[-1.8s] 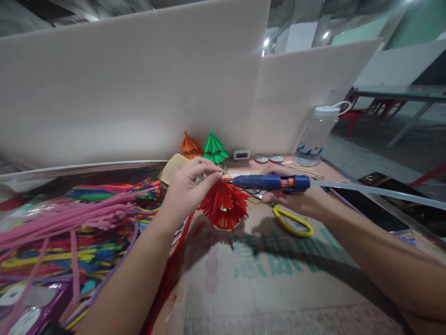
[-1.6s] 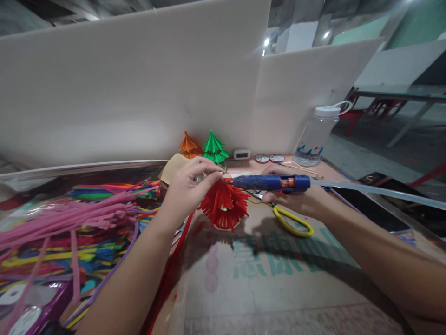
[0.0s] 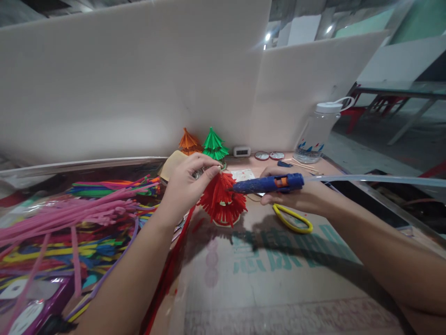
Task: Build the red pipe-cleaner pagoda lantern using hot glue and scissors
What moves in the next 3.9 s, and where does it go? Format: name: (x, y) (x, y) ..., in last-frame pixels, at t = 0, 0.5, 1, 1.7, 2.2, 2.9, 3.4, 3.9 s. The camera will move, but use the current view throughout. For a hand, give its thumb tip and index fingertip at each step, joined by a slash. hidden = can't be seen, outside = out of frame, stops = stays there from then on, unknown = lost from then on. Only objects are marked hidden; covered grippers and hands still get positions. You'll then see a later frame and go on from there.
blue hot glue gun: (269, 184) (268, 189) (269, 196) (271, 191) (269, 192) (272, 185) (273, 182) (274, 179)
right hand: (255, 204)/(258, 193) (257, 209)/(266, 198) (260, 217)/(269, 207) (259, 213)/(259, 191) (256, 212)/(256, 193) (256, 203)/(260, 188) (256, 200)/(261, 184) (257, 197)/(262, 182)

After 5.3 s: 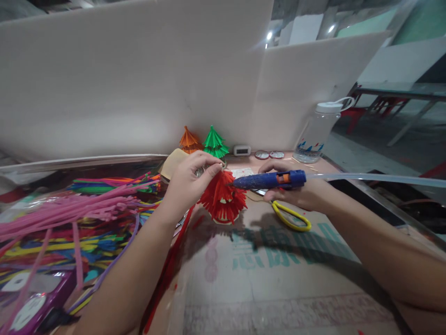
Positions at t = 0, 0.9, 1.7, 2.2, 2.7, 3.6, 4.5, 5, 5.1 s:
blue hot glue gun: (270, 181) (270, 188) (274, 158) (276, 151) (277, 146) hidden (255, 164) stops
red pipe cleaner: hidden hidden hidden hidden hidden outside (306, 304) (254, 185) (244, 162)
left hand: (221, 165)/(222, 168) (221, 165)/(222, 167) (234, 168)/(238, 165) (375, 198)/(367, 191) (265, 176)/(285, 153) (224, 216)/(226, 215) (222, 266)/(220, 273) (225, 171)/(228, 170) (213, 156)/(217, 153)
right hand: (256, 198)/(261, 181) (260, 209)/(263, 193) (265, 170)/(272, 162) unknown

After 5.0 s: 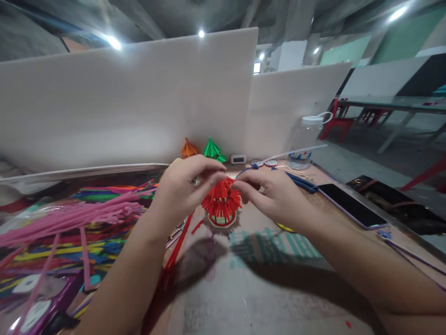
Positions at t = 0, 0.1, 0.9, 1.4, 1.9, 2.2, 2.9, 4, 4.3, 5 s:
red pipe cleaner: (241, 184) (233, 167) (258, 222) (261, 228) (241, 228) (231, 230) (250, 238) (239, 236) (237, 240) (229, 228)
left hand: (220, 175)/(223, 174) (210, 163)/(213, 161) (220, 174)/(224, 172) (222, 176)/(224, 175) (219, 174)/(218, 175) (218, 173)/(218, 174) (218, 172)/(220, 175) (221, 175)/(220, 178) stops
right hand: (234, 186)/(234, 194) (237, 176)/(232, 180) (232, 188)/(236, 197) (231, 193)/(235, 200) (226, 198)/(229, 193) (225, 202)/(233, 203) (223, 205)/(228, 216) (225, 205)/(229, 215) (223, 206)/(229, 217) (231, 187)/(227, 190)

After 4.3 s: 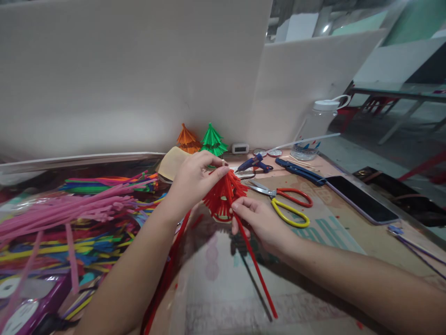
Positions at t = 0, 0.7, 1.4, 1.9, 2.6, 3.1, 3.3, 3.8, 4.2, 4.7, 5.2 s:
red pipe cleaner: (249, 248) (240, 234) (242, 234) (241, 233) (243, 237) (241, 240) (234, 240) (240, 235) (238, 236) (242, 237) (243, 238)
left hand: (227, 167)/(224, 171) (225, 166)/(223, 170) (225, 165)/(223, 170) (225, 166)/(223, 170) (227, 170)/(221, 169) (227, 169)/(220, 174) (226, 167)/(218, 173) (229, 174)/(222, 169) (230, 183)/(223, 168) (231, 186)/(225, 167) (231, 173)/(222, 172)
right hand: (228, 202)/(233, 213) (238, 180)/(233, 184) (230, 179)/(227, 182) (232, 175)/(232, 181) (232, 205)/(235, 211) (228, 213)/(229, 217) (229, 213)/(231, 221) (229, 210)/(235, 218) stops

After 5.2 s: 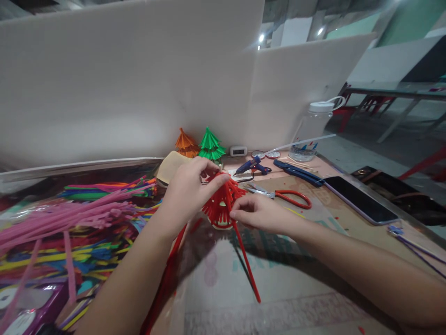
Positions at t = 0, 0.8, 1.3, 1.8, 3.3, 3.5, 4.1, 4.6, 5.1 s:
red pipe-cleaner pagoda lantern: (222, 200) (221, 198) (224, 197) (227, 194) (236, 195) stops
red pipe cleaner: (240, 242) (229, 241) (229, 241) (236, 235) (244, 239) stops
scissors with yellow and red handles: (279, 197) (278, 202) (277, 196) (318, 195) (289, 216) stops
left hand: (226, 177)/(218, 176) (217, 168)/(217, 172) (194, 208)/(194, 205) (220, 217)/(217, 215) (218, 217)/(216, 214) (218, 217)/(218, 213) stops
right hand: (229, 214)/(233, 222) (284, 208)/(276, 195) (276, 200)/(269, 188) (301, 202)/(288, 191) (284, 230)/(270, 215) (285, 230)/(269, 217) (284, 234)/(268, 216) (283, 232)/(267, 215) (285, 226)/(270, 217)

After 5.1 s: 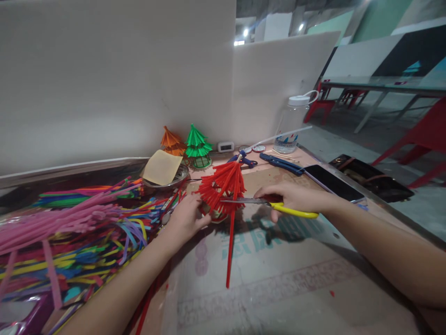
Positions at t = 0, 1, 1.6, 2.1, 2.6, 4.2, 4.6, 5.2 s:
blue hot glue gun: (242, 158) (242, 158) (242, 158) (242, 158) (242, 158) (237, 159) (245, 144) (240, 168)
red pipe-cleaner pagoda lantern: (222, 190) (211, 188) (211, 188) (211, 188) (211, 188) (200, 188) stops
red pipe cleaner: (232, 230) (227, 264) (220, 274) (222, 272) (225, 274) (234, 208) stops
scissors with yellow and red handles: (270, 204) (262, 189) (260, 190) stops
left hand: (209, 212)/(209, 207) (196, 206)/(201, 207) (208, 232)/(212, 237) (195, 189)/(195, 195) (187, 171)/(187, 166) (193, 156)/(193, 161) stops
right hand: (268, 212)/(255, 206) (257, 192)/(252, 178) (262, 185)/(257, 176) (237, 166)/(234, 170) (211, 261)/(215, 246) (238, 164)/(238, 161) (244, 156)/(244, 159) (233, 179)/(237, 179)

